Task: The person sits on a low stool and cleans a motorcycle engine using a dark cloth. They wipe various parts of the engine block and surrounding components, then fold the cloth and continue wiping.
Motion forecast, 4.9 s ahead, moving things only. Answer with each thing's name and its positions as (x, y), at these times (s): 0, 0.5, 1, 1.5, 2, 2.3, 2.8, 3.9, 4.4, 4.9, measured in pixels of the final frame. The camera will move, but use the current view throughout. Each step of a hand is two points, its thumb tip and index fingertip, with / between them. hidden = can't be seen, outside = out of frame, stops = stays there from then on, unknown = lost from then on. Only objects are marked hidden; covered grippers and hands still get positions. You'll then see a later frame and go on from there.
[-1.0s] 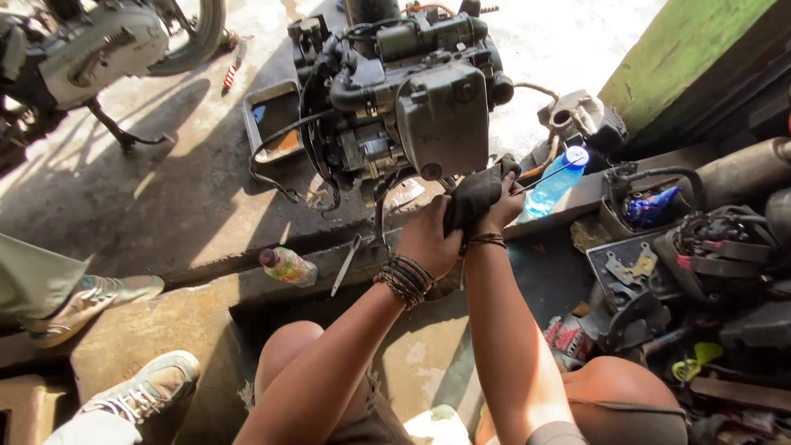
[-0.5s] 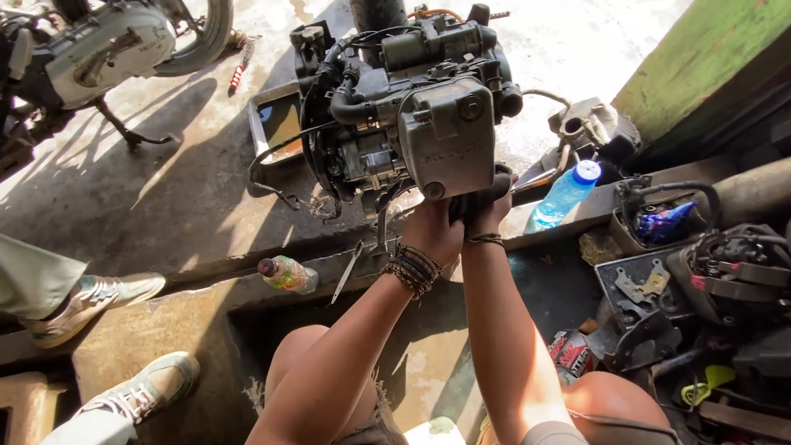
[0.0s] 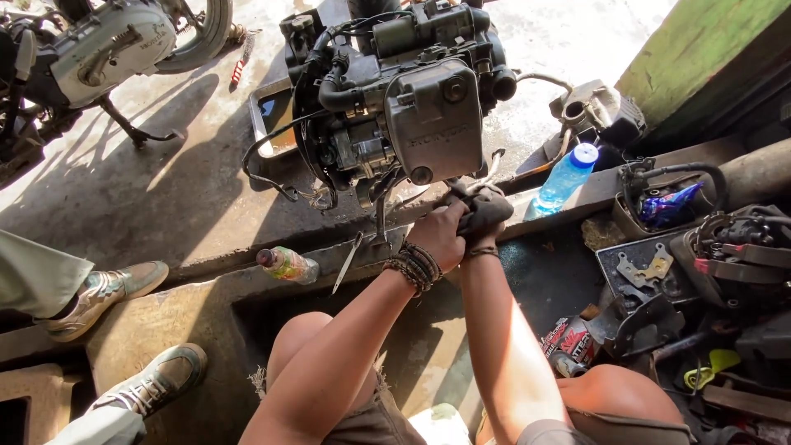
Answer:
dark cloth: (484, 210) (484, 195) (473, 209) (482, 191) (464, 208) (462, 232) (467, 215) (427, 258) (462, 286) (451, 275)
thin black metal rod: hidden hidden hidden hidden (512, 118) hidden hidden (468, 271) (465, 298) (460, 336)
left hand: (457, 236)/(467, 210) (460, 226)/(472, 198) (455, 245)/(465, 216) (460, 228)/(469, 201) (449, 224)/(457, 207) (439, 219)/(449, 204) (430, 199)/(426, 172) (419, 244)/(427, 239) (439, 236)/(441, 231) (407, 222)/(408, 216)
right hand: (504, 183)/(496, 185) (507, 151)/(495, 159) (500, 168)/(486, 178) (505, 147)/(489, 162) (469, 146)/(471, 156) (496, 180)/(494, 178) (521, 169)/(521, 151) (473, 266)/(475, 257) (467, 270)/(460, 277) (491, 246)/(487, 247)

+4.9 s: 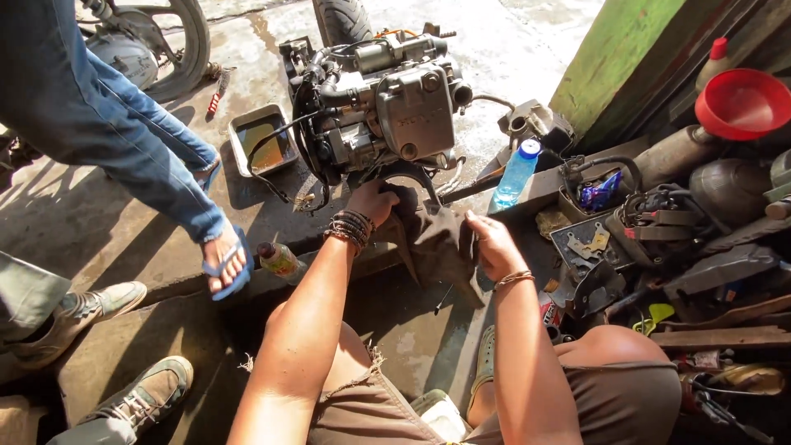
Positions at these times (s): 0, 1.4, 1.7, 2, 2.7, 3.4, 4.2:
dark cloth: (435, 241) (441, 218) (445, 231) (449, 259) (479, 216) (481, 183) (472, 147)
left hand: (396, 198)/(395, 196) (409, 195)/(422, 172) (420, 230)/(460, 212) (430, 229)/(461, 203) (435, 193)/(441, 179) (445, 220)/(458, 190) (403, 174)/(400, 175)
right hand: (465, 212)/(462, 217) (472, 210)/(476, 210) (467, 210)/(462, 174) (454, 229)/(444, 203) (542, 194)/(557, 174) (476, 181)/(494, 179) (434, 172)/(429, 169)

